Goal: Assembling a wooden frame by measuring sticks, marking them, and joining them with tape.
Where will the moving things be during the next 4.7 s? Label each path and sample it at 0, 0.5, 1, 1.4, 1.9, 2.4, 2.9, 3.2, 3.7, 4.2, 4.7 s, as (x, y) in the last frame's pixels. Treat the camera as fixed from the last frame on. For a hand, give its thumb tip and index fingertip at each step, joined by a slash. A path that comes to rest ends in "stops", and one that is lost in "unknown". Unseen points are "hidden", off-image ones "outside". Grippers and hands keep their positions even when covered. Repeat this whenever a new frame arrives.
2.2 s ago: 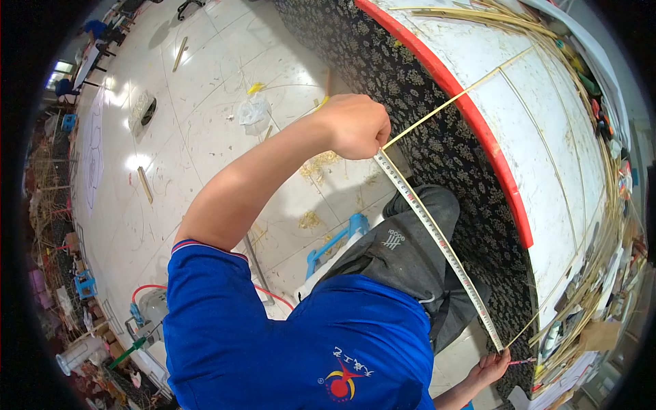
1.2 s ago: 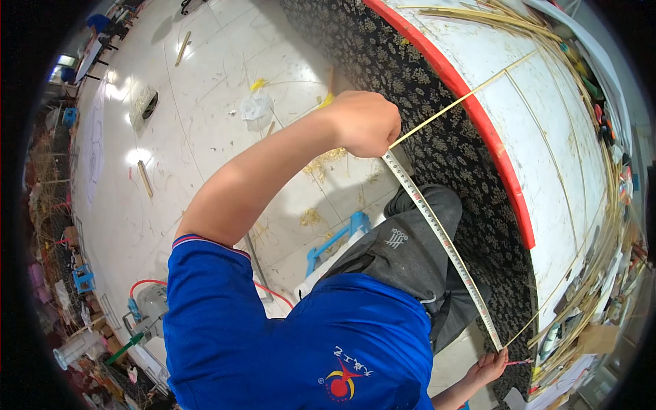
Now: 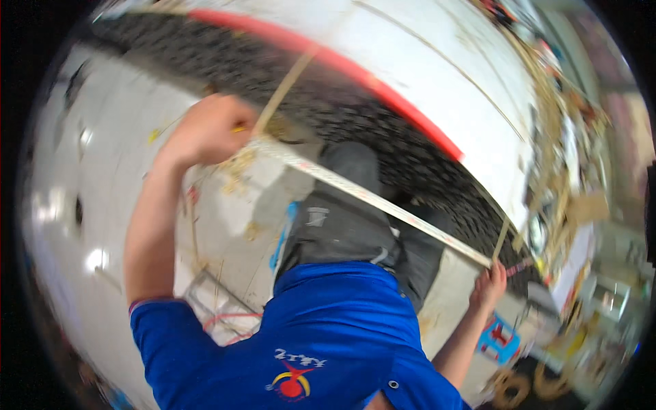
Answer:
yellow tape measure with white blade: (367, 197) (405, 210) (409, 216) (410, 220) (403, 216) (391, 207) (379, 201) (377, 199) (375, 196) (373, 194) (377, 190)
pink patterned pencil: (515, 270) (508, 265) (497, 268) (499, 272) (503, 275) (504, 274) (506, 268) (508, 266) (511, 265) (512, 264) (516, 262)
left hand: (248, 131)/(244, 132) (237, 124)/(233, 124) (231, 120)/(228, 120) (233, 123)/(228, 123) (239, 130)/(236, 125) (247, 132)/(245, 128) (248, 134)/(249, 131) (248, 134)/(249, 130) (248, 136)/(250, 131) (246, 137)/(253, 139) (246, 136)/(257, 138)
right hand: (496, 264)/(495, 260) (490, 260)/(487, 253) (482, 260)/(482, 254) (483, 264)/(483, 256) (486, 265)/(488, 258) (490, 263)/(490, 257) (492, 260)/(491, 255) (495, 258)/(492, 256) (497, 255)/(495, 255) stops

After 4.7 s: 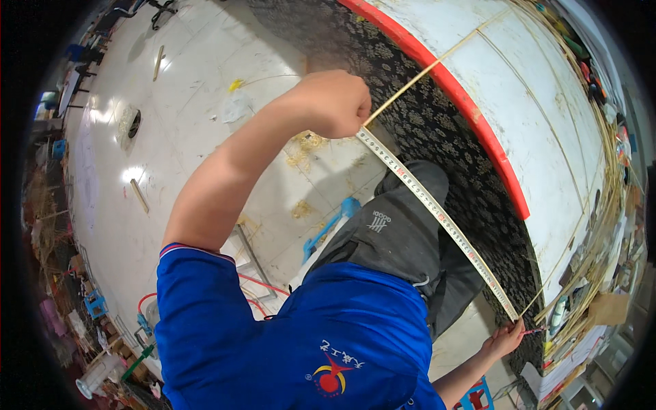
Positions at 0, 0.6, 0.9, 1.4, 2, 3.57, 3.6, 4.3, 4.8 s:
yellow tape measure with white blade: (441, 215) (456, 241) (462, 249) (461, 257) (458, 260) (480, 238) (480, 238) (473, 230) (457, 211)
pink patterned pencil: (531, 332) (524, 329) (522, 329) (516, 333) (511, 330) (534, 306) (534, 308) (538, 313) (536, 316)
left hand: (342, 118)/(351, 124) (337, 114)/(332, 114) (334, 110)/(330, 110) (323, 104)/(319, 103) (321, 103)/(318, 102) (342, 87)/(341, 84) (342, 87)/(341, 84) (358, 104)/(352, 102) (366, 113)/(364, 108)
right hand: (522, 321)/(520, 320) (515, 319)/(516, 313) (511, 319)/(512, 312) (508, 320)/(507, 315) (506, 318)/(506, 310) (524, 304)/(521, 303) (524, 304)/(522, 303) (525, 307)/(523, 303) (527, 309)/(526, 306)

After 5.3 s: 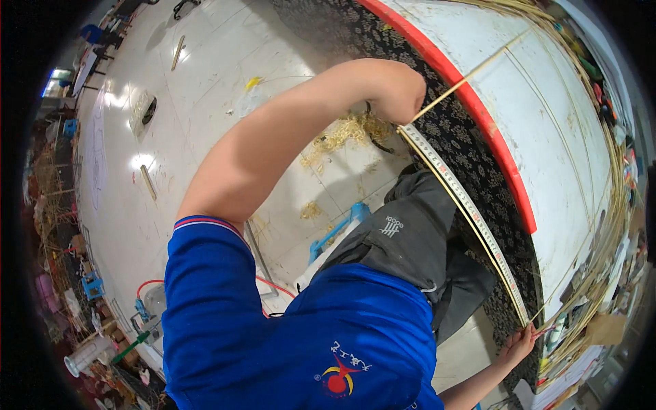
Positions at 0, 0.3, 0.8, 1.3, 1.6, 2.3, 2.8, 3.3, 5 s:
left hand: (393, 113)/(396, 118) (393, 108)/(398, 116) (401, 112)/(399, 113) (397, 112)/(396, 115) (386, 110)/(395, 115) (383, 109)/(394, 114) (386, 111)/(391, 112) (387, 113)/(390, 114) (377, 108)/(373, 102)
right hand: (531, 325)/(531, 322) (534, 323)/(533, 321) (535, 323)/(535, 319) (535, 324)/(535, 319) (534, 322)/(533, 318) (531, 319)/(531, 317) (531, 319)/(531, 317) (530, 319)/(529, 317) (553, 325)/(543, 311)

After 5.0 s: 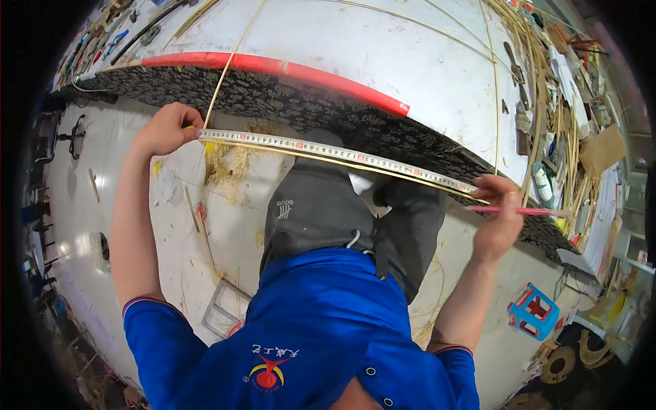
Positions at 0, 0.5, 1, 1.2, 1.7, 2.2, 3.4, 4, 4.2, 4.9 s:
yellow tape measure with white blade: (343, 154) (337, 154) (337, 154) (336, 154) (318, 149) (318, 149) (331, 150) stops
pink patterned pencil: (518, 211) (422, 184) (428, 189) (426, 181) (428, 191) (427, 192) (336, 300) (335, 356) (336, 357) (337, 361)
right hand: (511, 187)/(488, 180) (387, 174)/(391, 171) (393, 171)/(402, 171) (390, 169)/(398, 168) (396, 178)/(401, 179) (398, 178)/(404, 179) (315, 271)/(322, 264) (308, 312)/(303, 304) (308, 314)/(302, 307) (308, 323)/(299, 315)

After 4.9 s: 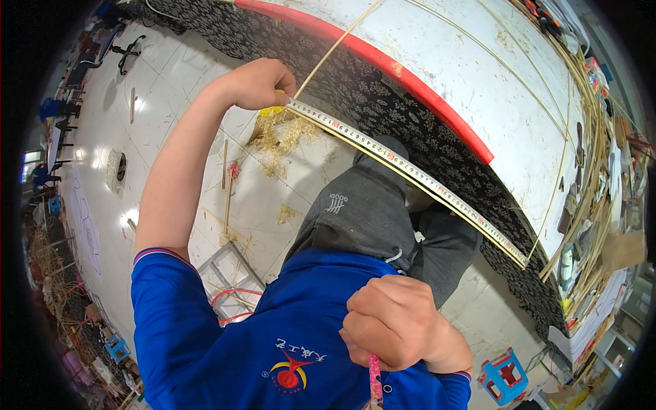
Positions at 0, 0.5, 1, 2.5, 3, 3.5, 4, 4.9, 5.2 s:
yellow tape measure with white blade: (410, 169) (411, 170) (410, 169) (377, 146) (396, 158) (408, 167) (412, 170) stops
pink patterned pencil: (375, 377) (401, 353) (476, 250) (468, 234) (473, 234) (470, 232) stops
left hand: (285, 102)/(283, 95) (285, 101)/(285, 95) (284, 102)/(285, 99) (292, 99)/(300, 101) (290, 100)/(296, 101) (290, 103)/(291, 101) stops
right hand: (354, 333)/(354, 325) (360, 319)/(368, 303) (456, 228)/(451, 222) (477, 221)/(452, 221) (481, 223)/(457, 208) (476, 222)/(453, 205) stops

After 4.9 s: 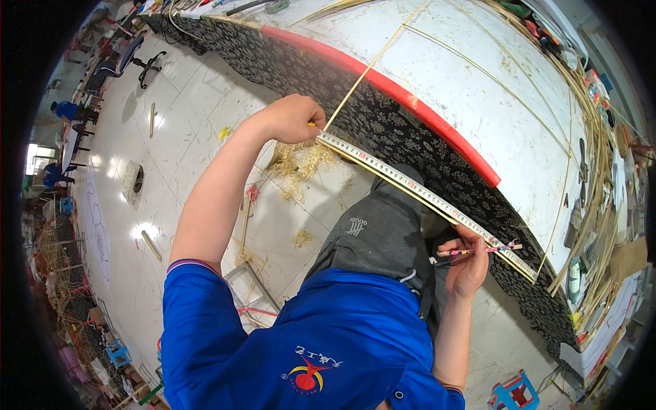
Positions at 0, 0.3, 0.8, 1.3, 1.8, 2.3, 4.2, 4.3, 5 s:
pink patterned pencil: (479, 250) (478, 250) (478, 250) (482, 254) (497, 263) (498, 257) (490, 249) (490, 249) hidden
right hand: (483, 239)/(461, 228) (484, 239)/(461, 229) (484, 239)/(460, 228) (488, 244)/(460, 239) (477, 242)/(477, 238) (477, 235)/(478, 236) (468, 230)/(468, 232) (468, 230)/(468, 232) unknown

